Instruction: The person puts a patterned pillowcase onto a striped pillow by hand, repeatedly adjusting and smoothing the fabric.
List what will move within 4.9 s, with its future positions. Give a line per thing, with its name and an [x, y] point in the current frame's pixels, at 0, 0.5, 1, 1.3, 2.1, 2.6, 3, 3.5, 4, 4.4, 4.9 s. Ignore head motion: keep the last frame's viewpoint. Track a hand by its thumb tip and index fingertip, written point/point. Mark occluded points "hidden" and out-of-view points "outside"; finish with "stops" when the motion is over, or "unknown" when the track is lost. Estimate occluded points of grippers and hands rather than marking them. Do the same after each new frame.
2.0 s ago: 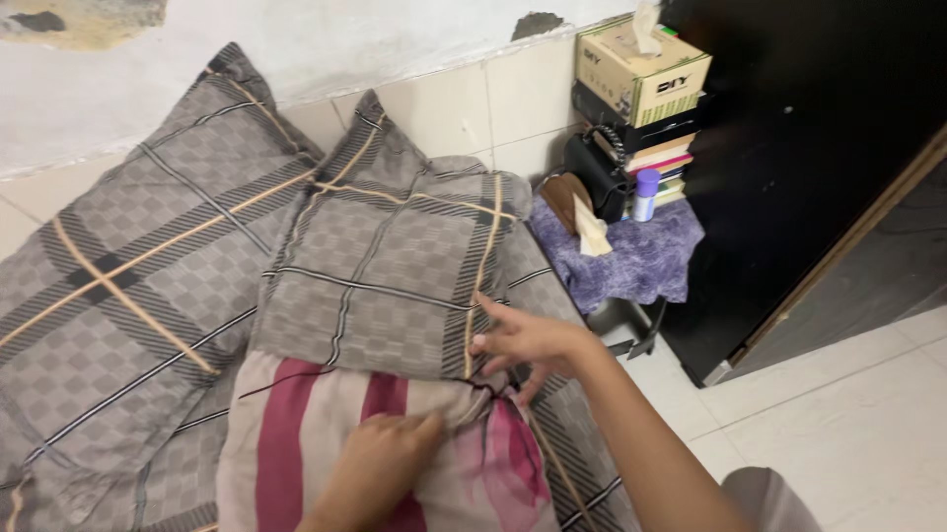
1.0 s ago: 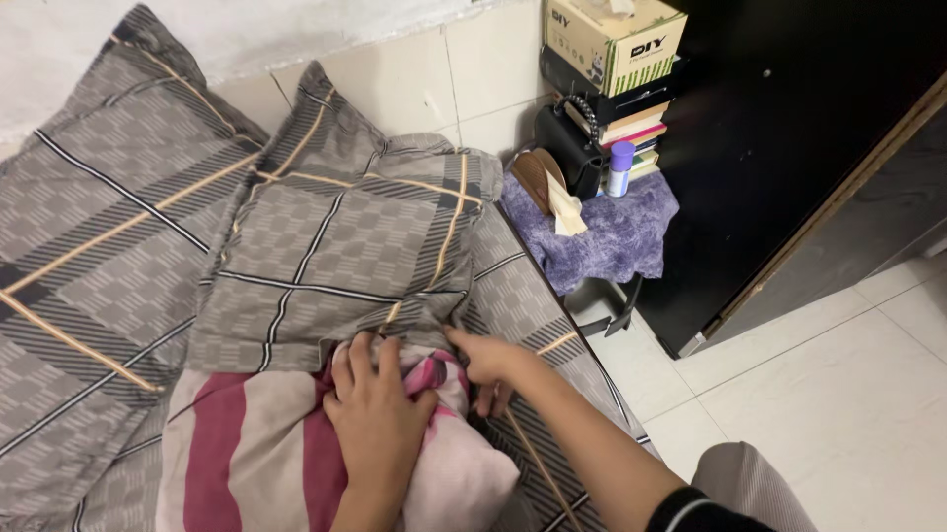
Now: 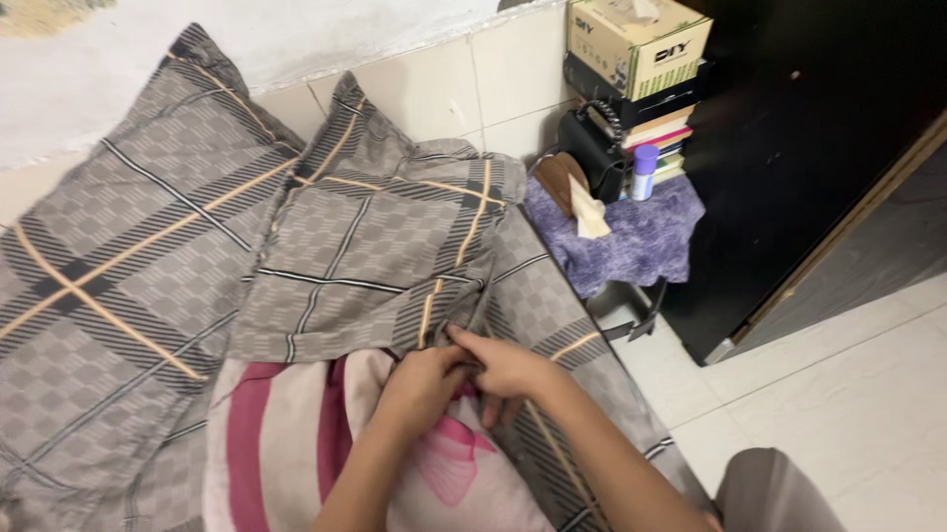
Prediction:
grey plaid pillowcase: [377, 248] [374, 253] [391, 246] [381, 241] [372, 238] [377, 248] [370, 236] [377, 234] [362, 250] [370, 258] [321, 289]
pink striped pillow: [348, 451] [351, 443] [347, 447] [346, 434] [331, 426] [329, 441] [339, 427] [346, 411] [382, 445] [396, 457] [419, 500]
left hand: [467, 370]/[476, 361] [468, 439]/[453, 384] [521, 452]/[484, 401] [518, 400]/[500, 404] [441, 356]/[457, 368] [435, 434]/[401, 348] [428, 343]/[431, 341] [437, 327]/[421, 335] [350, 408]/[345, 382] [285, 317]/[281, 307] [340, 454]/[312, 458]
right hand: [480, 383]/[454, 330] [520, 393]/[485, 363] [565, 385]/[542, 348] [569, 384]/[546, 348] [438, 389]/[418, 321] [463, 387]/[443, 368] [459, 433]/[460, 438] [472, 492]/[457, 500] [408, 340]/[397, 296] [385, 392]/[375, 352] [419, 396]/[416, 370]

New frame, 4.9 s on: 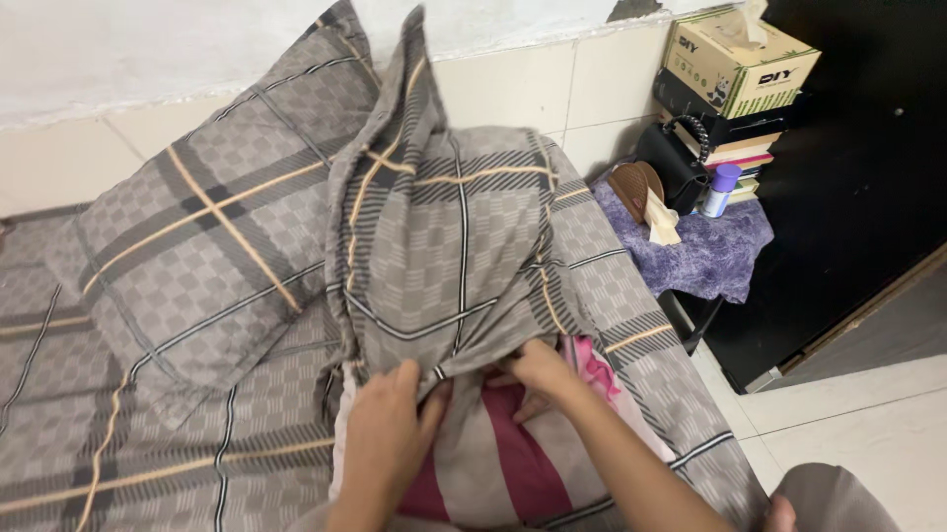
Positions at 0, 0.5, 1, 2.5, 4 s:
grey plaid pillowcase: [444, 244] [456, 237] [458, 240] [439, 297] [425, 307]
pink striped pillow: [496, 451] [482, 422] [497, 426] [510, 473] [519, 478]
left hand: [443, 390]/[417, 390] [342, 406]/[293, 385] [367, 393]/[385, 389] [408, 456]/[383, 415] [473, 348]/[464, 346]
right hand: [496, 363]/[491, 341] [510, 356]/[505, 337] [385, 402]/[376, 337] [400, 366]/[449, 297] [522, 287]/[502, 244]

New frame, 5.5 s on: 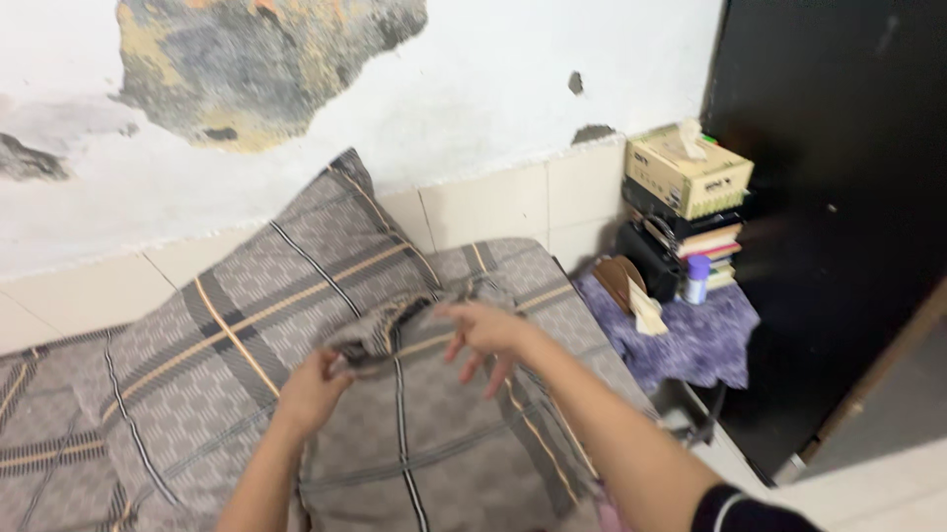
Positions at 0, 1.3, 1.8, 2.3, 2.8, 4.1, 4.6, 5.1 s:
grey plaid pillowcase: [436, 421] [427, 434] [403, 385] [363, 349] [464, 414] [457, 439] [467, 448] [446, 438]
pink striped pillow: [610, 510] outside outside [548, 454] outside outside outside outside
left hand: [351, 374]/[331, 354] [325, 504]/[326, 521] [347, 440]/[352, 444] [499, 264]/[481, 263] outside/[537, 453] outside [523, 400]/[519, 379] [568, 408]/[569, 408]
right hand: [467, 341]/[438, 309] [480, 443]/[479, 439] [463, 411]/[450, 405] [574, 296]/[554, 276] [571, 355]/[535, 325] [492, 402]/[467, 390] [539, 353]/[510, 343] [590, 337]/[569, 323]

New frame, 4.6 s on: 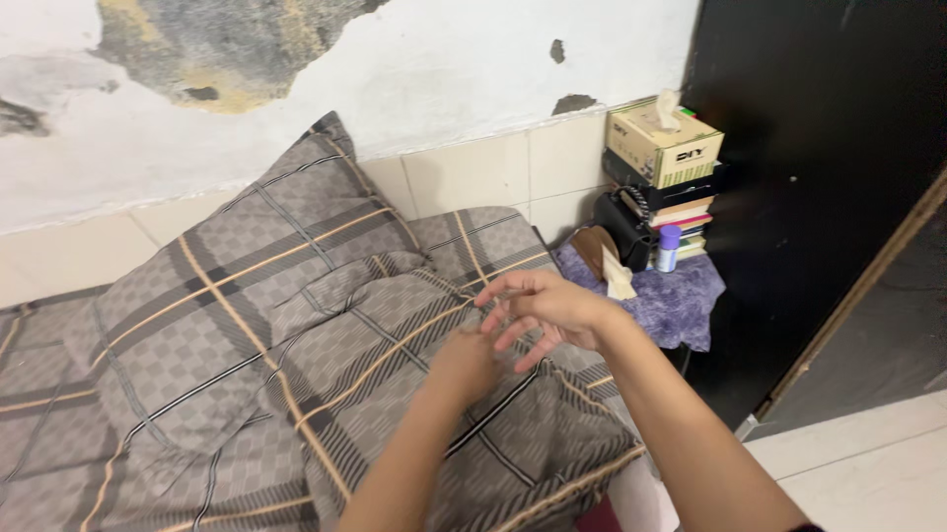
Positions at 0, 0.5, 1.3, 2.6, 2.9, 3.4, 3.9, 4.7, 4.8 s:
grey plaid pillowcase: [444, 406] [425, 399] [451, 401] [458, 395] [457, 400] [457, 395] [461, 397] [464, 411] [464, 412]
left hand: [498, 362]/[495, 344] [541, 372]/[543, 373] [598, 435]/[601, 438] [433, 391]/[426, 394] [504, 347]/[503, 338] [545, 363]/[536, 354] [432, 409]/[414, 379] [430, 430]/[421, 432] [384, 419]/[362, 412]
right hand: [510, 314]/[483, 305] [560, 302]/[542, 289] [616, 295]/[588, 298] [495, 317]/[492, 304] [536, 286]/[525, 273] [549, 293]/[546, 275] [525, 372]/[505, 360] [534, 399]/[529, 386] [548, 405]/[528, 380]

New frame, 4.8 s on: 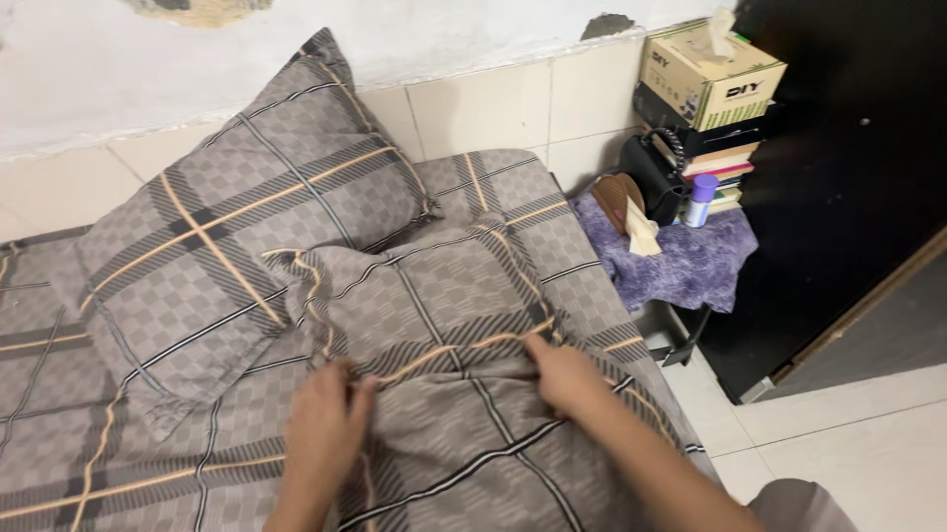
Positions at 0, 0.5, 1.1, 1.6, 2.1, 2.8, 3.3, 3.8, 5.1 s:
grey plaid pillowcase: [459, 377] [458, 385] [456, 400] [460, 405] [453, 391] [449, 382] [445, 367] [442, 372] [453, 310]
left hand: [372, 384]/[350, 375] [347, 427]/[342, 428] [365, 350]/[363, 348] [365, 379]/[366, 379] [427, 398]/[417, 396] [533, 314]/[517, 305] [542, 385]/[533, 377] [505, 425]/[481, 446] [350, 272]/[343, 263]
right hand: [549, 371]/[529, 344] [551, 381]/[532, 347] [489, 328]/[489, 283] [410, 315]/[410, 271] [414, 298]/[418, 251] [547, 239]/[527, 205] [518, 334]/[487, 284] [546, 369]/[545, 364] [560, 275]/[564, 229]

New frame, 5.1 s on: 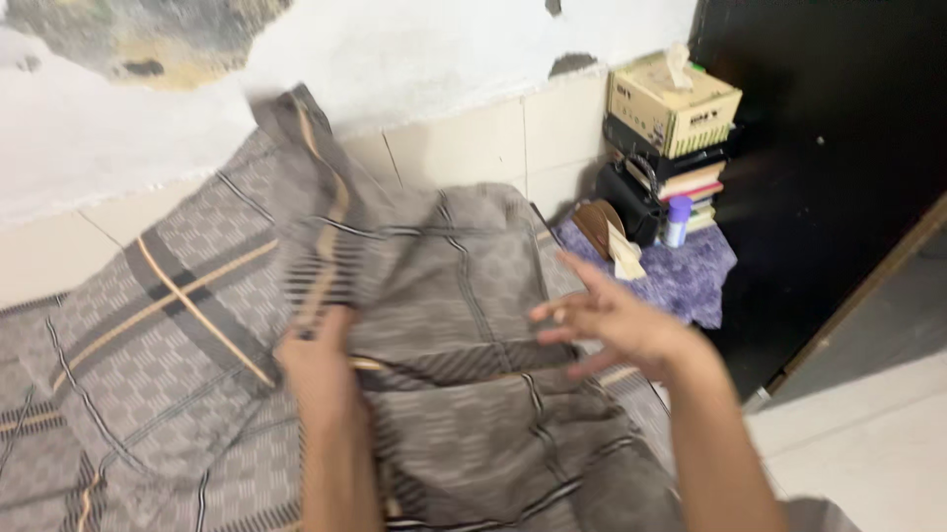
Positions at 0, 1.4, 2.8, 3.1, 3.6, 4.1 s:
grey plaid pillowcase: [451, 347] [412, 368] [408, 348] [402, 330] [417, 353] [418, 361]
left hand: [345, 317]/[338, 308] [505, 497]/[483, 486] [538, 508]/[538, 487] [340, 499]/[340, 472] outside [316, 443]/[297, 432]
right hand: [557, 306]/[557, 258] [489, 314]/[460, 305] [480, 365]/[476, 333] [481, 380]/[489, 345] [483, 394]/[510, 342] [476, 411]/[421, 359]

